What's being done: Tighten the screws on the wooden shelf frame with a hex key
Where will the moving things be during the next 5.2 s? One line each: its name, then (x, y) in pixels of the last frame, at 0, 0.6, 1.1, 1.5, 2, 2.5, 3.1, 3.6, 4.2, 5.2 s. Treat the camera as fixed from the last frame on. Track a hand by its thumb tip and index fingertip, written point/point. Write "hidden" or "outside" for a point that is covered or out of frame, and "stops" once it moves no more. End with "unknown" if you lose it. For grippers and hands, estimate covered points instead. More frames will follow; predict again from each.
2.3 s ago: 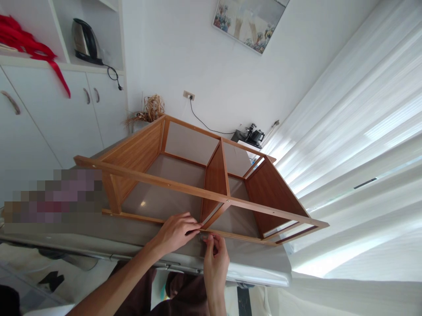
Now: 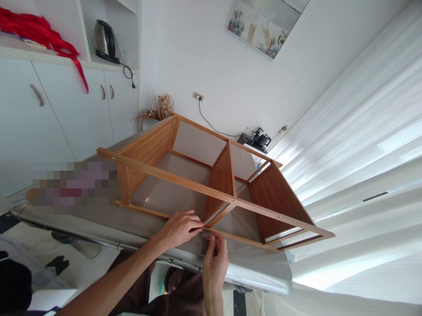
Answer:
right hand: (213, 238)/(211, 236) (211, 239)/(210, 236) (211, 238)/(210, 235) (208, 239)/(206, 235) (207, 240)/(205, 235) (207, 237)/(204, 233) (214, 234)/(211, 236) (210, 236)/(208, 236) (211, 237)/(206, 241) (205, 241)/(203, 238)

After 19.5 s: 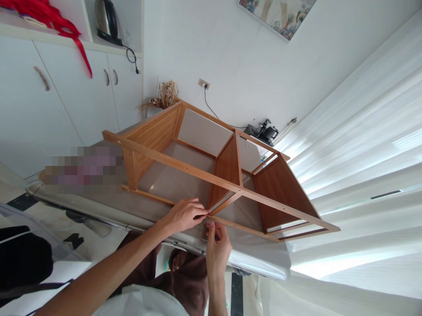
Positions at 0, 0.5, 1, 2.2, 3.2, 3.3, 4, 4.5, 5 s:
right hand: (213, 223)/(209, 227) (211, 225)/(209, 224) (207, 227)/(206, 225) (212, 222)/(216, 220) (215, 223)/(217, 223) (215, 223)/(218, 223) (214, 226)/(212, 225) stops

